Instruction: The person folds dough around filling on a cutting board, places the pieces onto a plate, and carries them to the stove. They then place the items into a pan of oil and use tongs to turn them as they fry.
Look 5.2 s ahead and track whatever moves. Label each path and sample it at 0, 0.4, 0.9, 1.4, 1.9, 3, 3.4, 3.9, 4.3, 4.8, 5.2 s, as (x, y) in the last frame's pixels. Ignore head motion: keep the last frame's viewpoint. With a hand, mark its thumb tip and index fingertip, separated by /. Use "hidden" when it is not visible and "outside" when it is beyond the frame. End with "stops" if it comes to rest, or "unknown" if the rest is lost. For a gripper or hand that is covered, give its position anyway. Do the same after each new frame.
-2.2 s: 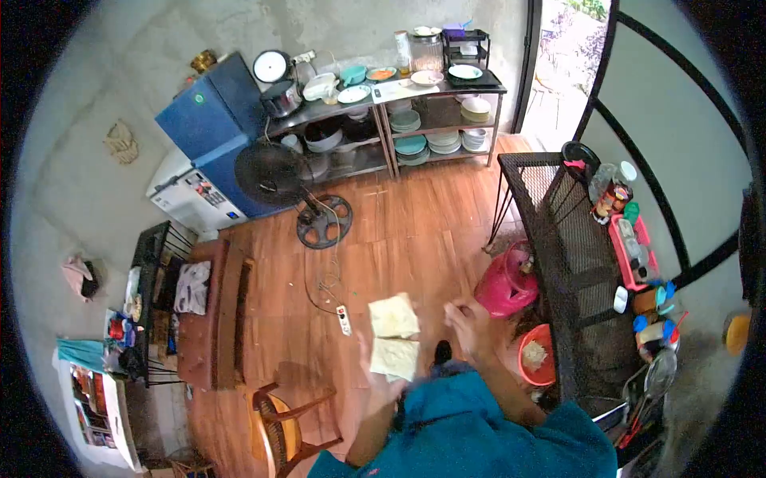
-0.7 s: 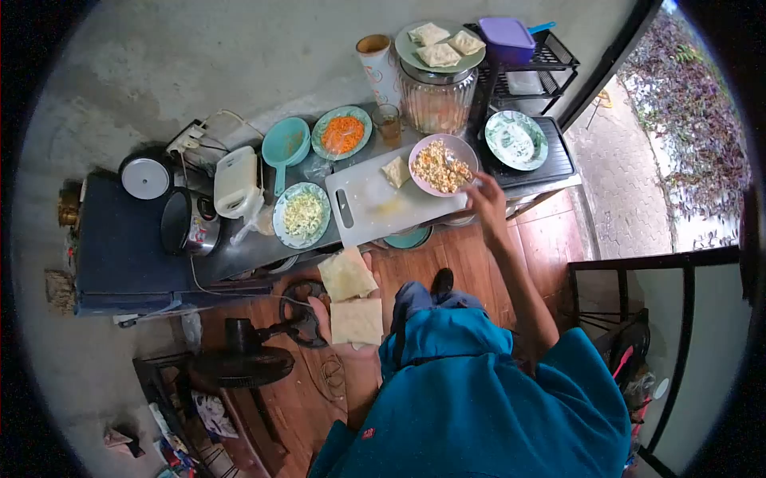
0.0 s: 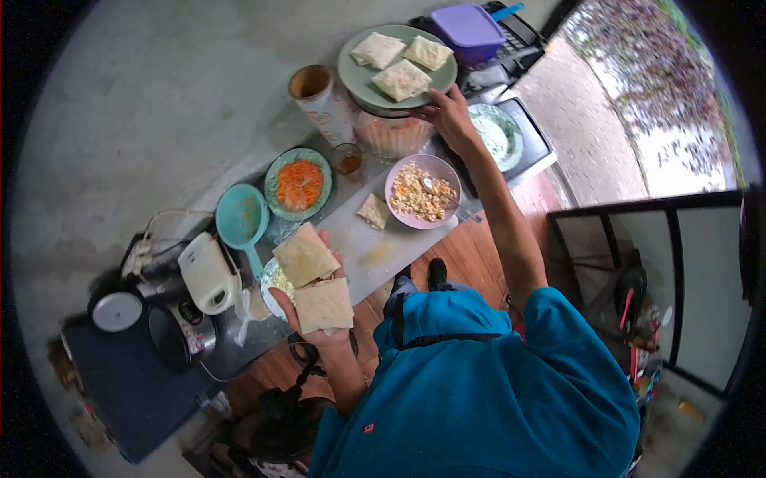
green plate with three dough parcels: (396, 66) (397, 65) (402, 76) (529, 204) (566, 395) outside outside outside (610, 474) (632, 454) (634, 448)
folded square dough parcel: hidden hidden (302, 258) (380, 243) (601, 372) (605, 474) outside outside (626, 477) stops
folded square dough parcel: hidden hidden (314, 307) (369, 292) (579, 393) (605, 472) outside outside outside stops
right hand: (431, 91)/(432, 79) (428, 94)/(424, 82) (437, 108)/(435, 92) (550, 262)/(555, 243) (561, 438)/(567, 427) outside outside outside outside (627, 465)/(629, 463) (630, 459)/(631, 458)

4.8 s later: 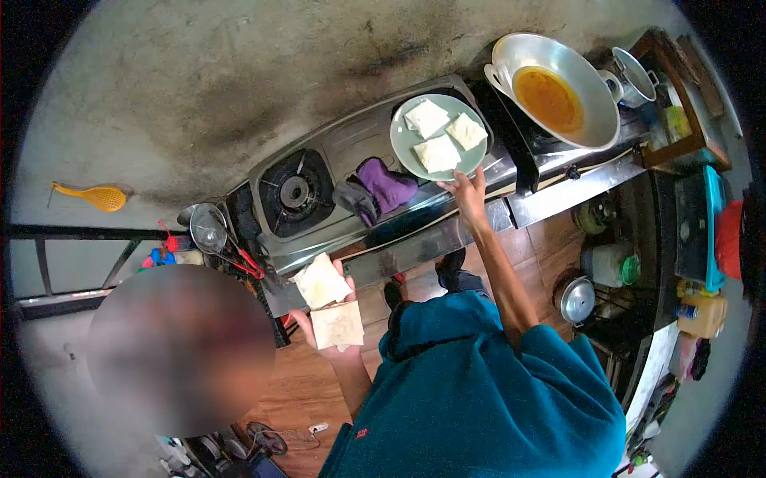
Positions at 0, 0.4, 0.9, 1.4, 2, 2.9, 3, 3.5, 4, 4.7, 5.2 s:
green plate with three dough parcels: (439, 137) (430, 126) (428, 119) stops
folded square dough parcel: (322, 282) (352, 268) (344, 221) (336, 173) (319, 180) (311, 210) (335, 215) (425, 262) (441, 246) (567, 138) (577, 126)
folded square dough parcel: (337, 325) (381, 301) (361, 271) (340, 238) (337, 238) (311, 284) (331, 290) (401, 315) (432, 301) hidden hidden
left hand: (285, 313)/(307, 269) (325, 291)/(342, 246) unknown
right hand: (458, 172)/(463, 156) (453, 147)/(456, 136) (444, 167)/(442, 168) (351, 233)/(353, 223) (343, 231)/(347, 222) (324, 249)/(332, 211) (334, 228)/(343, 199) (411, 263)/(420, 261) (443, 243)/(441, 247) (600, 118)/(588, 121) (594, 109)/(586, 112)

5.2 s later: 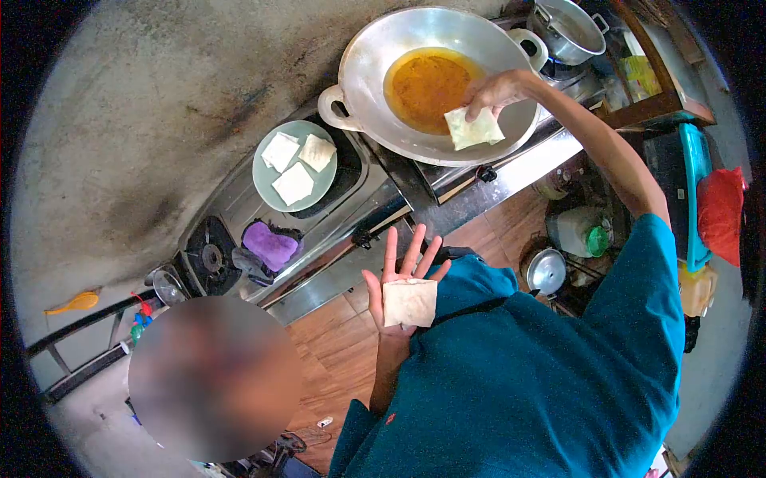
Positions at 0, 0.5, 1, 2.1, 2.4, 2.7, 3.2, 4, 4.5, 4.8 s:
folded square dough parcel: (474, 127) (457, 133) (448, 119) stops
folded square dough parcel: hidden hidden (393, 320) (292, 337) (281, 320) (273, 323) (253, 325) (247, 304) (291, 269) (291, 252)
right hand: (468, 121)/(463, 123) (457, 124)/(461, 121) (509, 51)/(497, 30) (307, 325)/(312, 307) (293, 306)/(295, 295) (283, 312)/(285, 297) (257, 317)/(262, 291) (249, 297)/(256, 282) (303, 247)/(298, 242) (302, 229)/(297, 219)

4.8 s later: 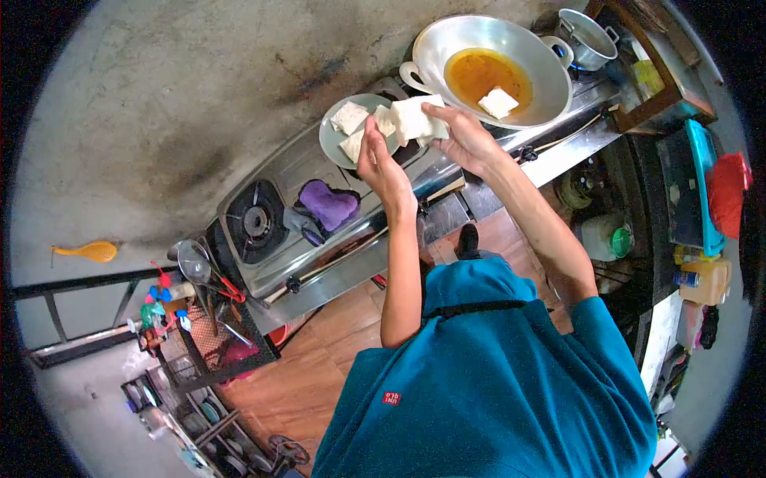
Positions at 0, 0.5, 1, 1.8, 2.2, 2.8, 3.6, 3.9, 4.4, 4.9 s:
folded square dough parcel: (419, 118) (383, 136) (380, 139) (510, 57) (531, 75) (548, 100) (542, 102) (532, 98) stops
left hand: (372, 133)/(370, 118) (355, 152)/(370, 147) (346, 162)/(359, 150) (529, 40)/(526, 40) (546, 49)/(535, 52) (530, 69)/(515, 63) (479, 62)/(459, 58) (455, 79)/(432, 74) (450, 182)/(438, 171) (345, 243)/(335, 239)
right hand: (428, 105)/(417, 106) (376, 136)/(370, 136) (366, 142)/(366, 140) (543, 33)/(526, 35) (550, 47)/(539, 44) (551, 84)/(543, 80) (547, 87)/(541, 82) (553, 67)/(545, 65) (592, 46)/(587, 40) (399, 224)/(398, 219)

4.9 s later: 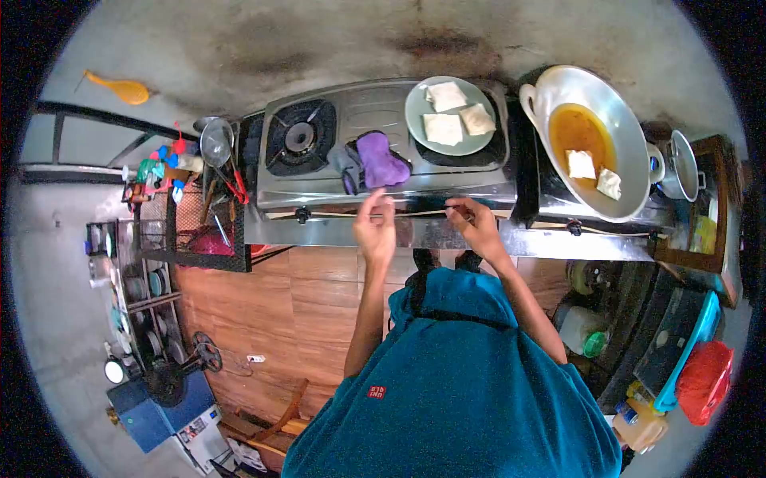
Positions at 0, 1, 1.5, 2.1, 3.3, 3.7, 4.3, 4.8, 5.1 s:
left hand: (392, 201)/(383, 191) (352, 200)/(334, 187) (235, 358)/(229, 351) (165, 380)/(164, 375) (117, 318)/(118, 318) (107, 300)/(106, 301) (109, 291)/(110, 290) stops
right hand: (451, 213)/(450, 207) (370, 178)/(374, 154) (244, 301)/(241, 283) (175, 361)/(172, 355) (113, 310)/(115, 307) (108, 298)/(110, 293) stops

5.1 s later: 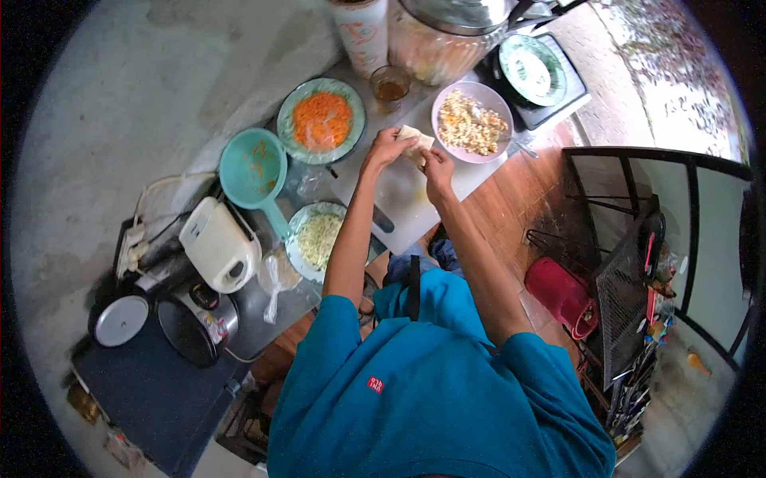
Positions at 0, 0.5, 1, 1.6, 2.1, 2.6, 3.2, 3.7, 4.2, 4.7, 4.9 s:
folded square dough parcel: (415, 142) (444, 176) (599, 310) (607, 383) (608, 418) (614, 428) (626, 427) (635, 428) (640, 410) stops
left hand: (416, 142)/(408, 140) (466, 173)/(470, 171) (631, 338)/(628, 334) (622, 395)/(619, 395) (618, 424)/(616, 424) (618, 433)/(617, 433) (629, 431)/(630, 428) (633, 428)/(634, 425) (633, 422)/(633, 419) (635, 418)/(635, 416) (636, 416)/(637, 414)
right hand: (421, 148)/(422, 149) (487, 184)/(482, 178) (615, 364)/(616, 355) (604, 410)/(604, 406) (591, 430)/(590, 427) (614, 438)/(614, 435) (627, 431)/(628, 429) (636, 429)/(636, 427) (640, 409)/(642, 408) (643, 412)/(645, 410) (645, 414)/(646, 412)

